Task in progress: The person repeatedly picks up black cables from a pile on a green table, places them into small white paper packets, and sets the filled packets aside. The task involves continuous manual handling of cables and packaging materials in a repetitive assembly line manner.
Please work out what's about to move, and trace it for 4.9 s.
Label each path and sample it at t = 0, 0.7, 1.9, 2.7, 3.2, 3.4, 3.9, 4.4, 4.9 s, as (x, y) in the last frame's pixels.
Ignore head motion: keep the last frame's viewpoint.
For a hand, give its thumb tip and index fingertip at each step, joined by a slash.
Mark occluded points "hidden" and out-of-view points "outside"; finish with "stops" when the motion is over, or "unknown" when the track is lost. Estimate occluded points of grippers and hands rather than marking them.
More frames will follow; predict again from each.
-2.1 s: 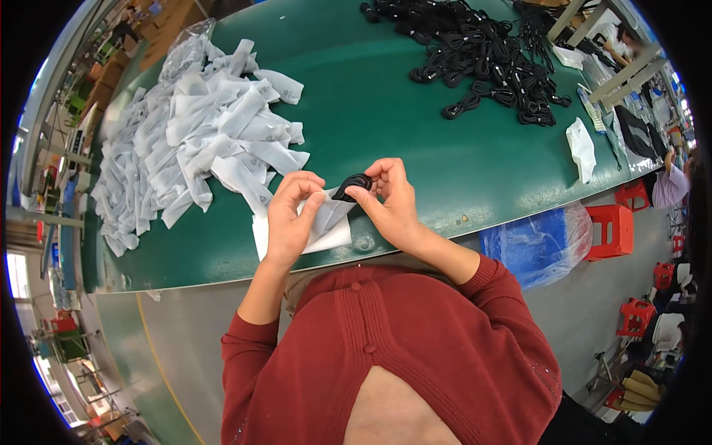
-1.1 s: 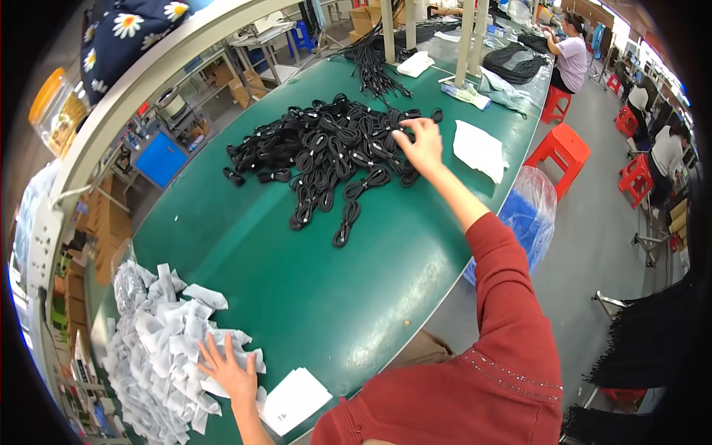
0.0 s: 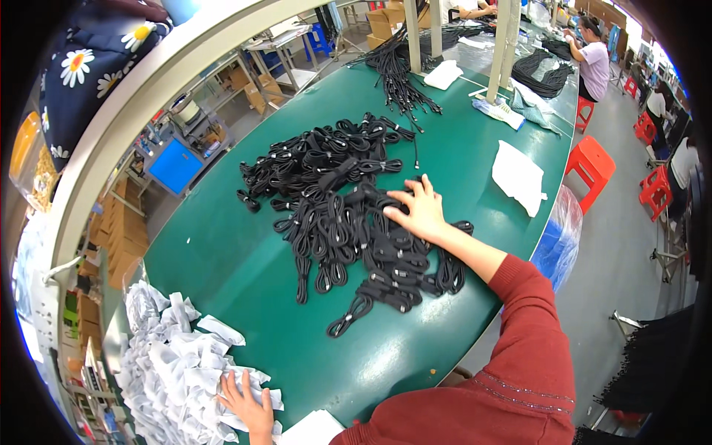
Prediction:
pile of black cables: (350, 211) (335, 223) (323, 338) stops
coiled black cable: hidden hidden (405, 357) (342, 403) (342, 414) (352, 414) (345, 427) hidden hidden
white paper packet: (313, 429) (313, 429) (313, 429) (311, 427) (313, 426) (313, 433) (317, 435) (280, 418) (239, 418)
coiled black cable: hidden hidden hidden outside outside outside outside outside (304, 417)
left hand: (267, 391)/(245, 373) (265, 399)/(243, 379) (242, 391)/(229, 376) (337, 416)/(329, 415) (324, 417)/(321, 418) (329, 425)/(326, 427) (313, 429)/(307, 432) (253, 428)/(254, 420) (334, 418)/(325, 416)
right hand: (387, 215)/(393, 194) (340, 130)/(353, 129) (416, 366)/(418, 352) (350, 409)/(338, 396) (358, 413)/(339, 410) (353, 415)/(344, 405) (350, 427)/(343, 431) (317, 400)/(308, 390) (329, 366)/(323, 357)

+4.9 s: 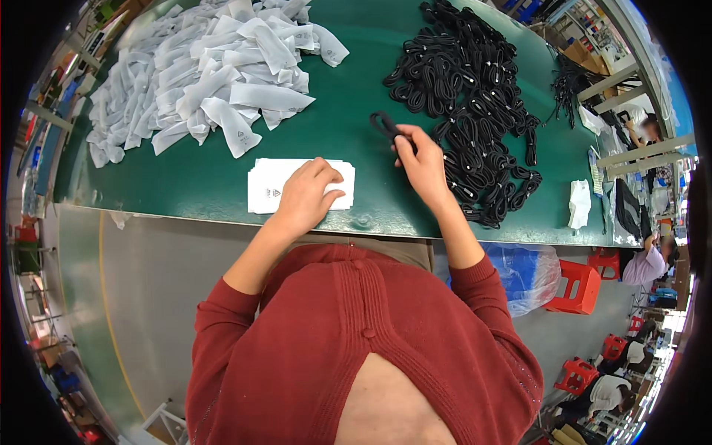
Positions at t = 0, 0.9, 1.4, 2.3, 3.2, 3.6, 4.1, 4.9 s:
coiled black cable: (393, 131) (377, 192) (378, 195) hidden hidden hidden hidden hidden
white paper packet: (300, 186) (311, 186) (325, 190) (274, 88) stops
coiled black cable: hidden (422, 161) (422, 161) (403, 167) (374, 204) hidden hidden hidden
white paper packet: hidden hidden hidden (301, 185) (317, 191) (331, 164) (260, 132) (260, 132)
coiled black cable: hidden hidden hidden hidden hidden hidden (439, 170) (369, 204)
white paper packet: hidden hidden hidden hidden hidden hidden (302, 185) (313, 175)
left hand: (339, 190)/(337, 179) (342, 194)/(340, 191) (346, 193)/(343, 190) (341, 190)/(339, 180) (340, 197)/(339, 193) (315, 147)/(314, 145) (336, 188)/(337, 171) (341, 193)/(339, 191)
right hand: (398, 141)/(395, 133) (362, 199)/(361, 187) (365, 192)/(368, 186) (411, 177)/(420, 165) (372, 209)/(369, 197) (373, 194)/(369, 169) (439, 181)/(445, 167) (371, 187)/(367, 183)

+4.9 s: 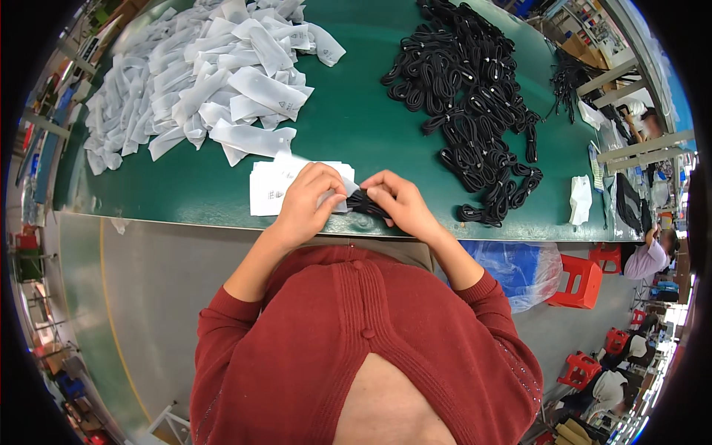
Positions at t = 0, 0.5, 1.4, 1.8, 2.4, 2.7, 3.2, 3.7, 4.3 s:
coiled black cable: (368, 205) (353, 184) hidden hidden hidden hidden hidden hidden hidden
white paper packet: (311, 178) (308, 164) (240, 115) (240, 114) (240, 114) (240, 114) (240, 114) hidden hidden
coiled black cable: hidden hidden (450, 162) (425, 166) (380, 181) (365, 198) (364, 196) hidden hidden
white paper packet: hidden hidden (301, 187) (300, 188) (300, 188) (301, 189) (322, 191) (254, 107) (254, 107)
coiled black cable: hidden hidden hidden hidden (449, 147) (449, 147) (449, 147) (452, 147) (377, 190)
left hand: (340, 195)/(338, 193) (331, 176)/(327, 174) (233, 94)/(227, 79) (342, 198)/(339, 190) (338, 191)/(334, 188) (335, 190)/(332, 189) (344, 191)/(342, 188) (245, 87)/(239, 74) (336, 193)/(333, 190)
right hand: (370, 188)/(366, 184) (356, 196)/(351, 176) (446, 173)/(453, 157) (425, 163)/(426, 155) (377, 192)/(378, 162) (372, 207)/(366, 189) (357, 191)/(362, 185) (438, 160)/(456, 147) (393, 205)/(393, 189)

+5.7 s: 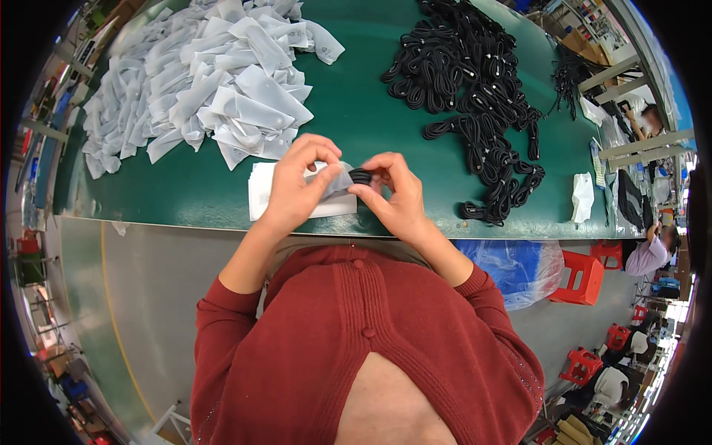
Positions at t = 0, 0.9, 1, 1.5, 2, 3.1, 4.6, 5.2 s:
white paper packet: (328, 181) (224, 74) hidden hidden hidden hidden hidden hidden
coiled black cable: (444, 128) (417, 144) (410, 155) (379, 180) (361, 197) (374, 189) hidden hidden
white paper packet: hidden (303, 190) (303, 190) (298, 190) (300, 190) (333, 205) (182, 133) (182, 133)
coiled black cable: hidden hidden hidden hidden hidden hidden (389, 154) (367, 190)
left hand: (335, 166)/(332, 164) (181, 43)/(165, 38) (257, 90)/(250, 71) (338, 191)/(335, 183) (332, 187)/(330, 183) (344, 184)/(339, 184) (339, 194)/(336, 185) (332, 192)/(329, 190)
right hand: (351, 188)/(366, 167) (425, 161)/(429, 138) (414, 164)/(420, 144) (381, 188)/(384, 167) (370, 207)/(367, 184) (349, 189)/(369, 175) (405, 173)/(397, 146) (390, 204)/(370, 182)

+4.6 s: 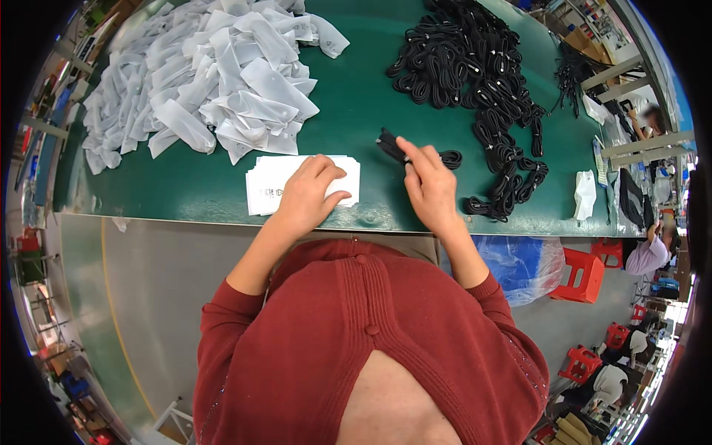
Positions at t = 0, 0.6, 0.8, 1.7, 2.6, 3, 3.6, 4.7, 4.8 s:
coiled black cable: (395, 148) (373, 185) (370, 190) (363, 204) hidden hidden hidden hidden hidden
white paper packet: (301, 185) (302, 184) (303, 184) (326, 197) (254, 77) (254, 77) (254, 77) hidden hidden
coiled black cable: (443, 160) (432, 159) (432, 159) (432, 159) (430, 154) (368, 174) (365, 195) hidden hidden
white paper packet: hidden hidden hidden hidden (310, 183) (303, 184) (307, 186) (342, 93) (342, 93)
left hand: (343, 188)/(340, 179) (337, 186)/(333, 184) (334, 186)/(331, 184) (338, 187)/(334, 184) (304, 136)/(305, 124) (330, 184)/(326, 180) (337, 186)/(335, 182) (293, 67)/(297, 68) (303, 79)/(302, 76)
right hand: (411, 168)/(402, 141) (395, 199)/(376, 176) (394, 201)/(373, 180) (374, 208)/(362, 200) (443, 170)/(442, 150) (388, 187)/(382, 166) (373, 191)/(367, 186) (387, 82)/(382, 67) (376, 85)/(373, 72)

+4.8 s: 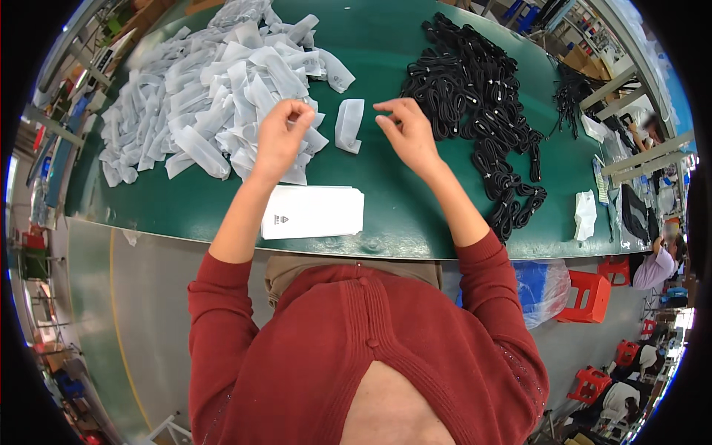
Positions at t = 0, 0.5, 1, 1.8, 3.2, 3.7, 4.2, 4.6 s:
pile of black cables: (476, 102) (476, 102) (476, 102) (472, 106) (476, 123) stops
white paper packet: (349, 125) (347, 137) (343, 105) (293, 68) hidden hidden hidden hidden
white paper packet: (313, 211) (313, 211) (313, 211) (313, 211) (318, 216) (338, 232) (346, 192) (300, 105)
left hand: (312, 113)/(311, 111) (343, 117)/(338, 100) (357, 103)/(345, 95) (325, 168)/(325, 154) (345, 219)/(343, 216) (351, 223)/(352, 219) (340, 172)/(347, 170) (307, 141)/(304, 125)
right hand: (379, 120)/(377, 107) (354, 112)/(353, 112) (369, 82)/(367, 77) (395, 139)/(403, 116) (376, 227)/(365, 209) (369, 214)/(379, 219) (367, 214)/(366, 190) (430, 149)/(445, 140)

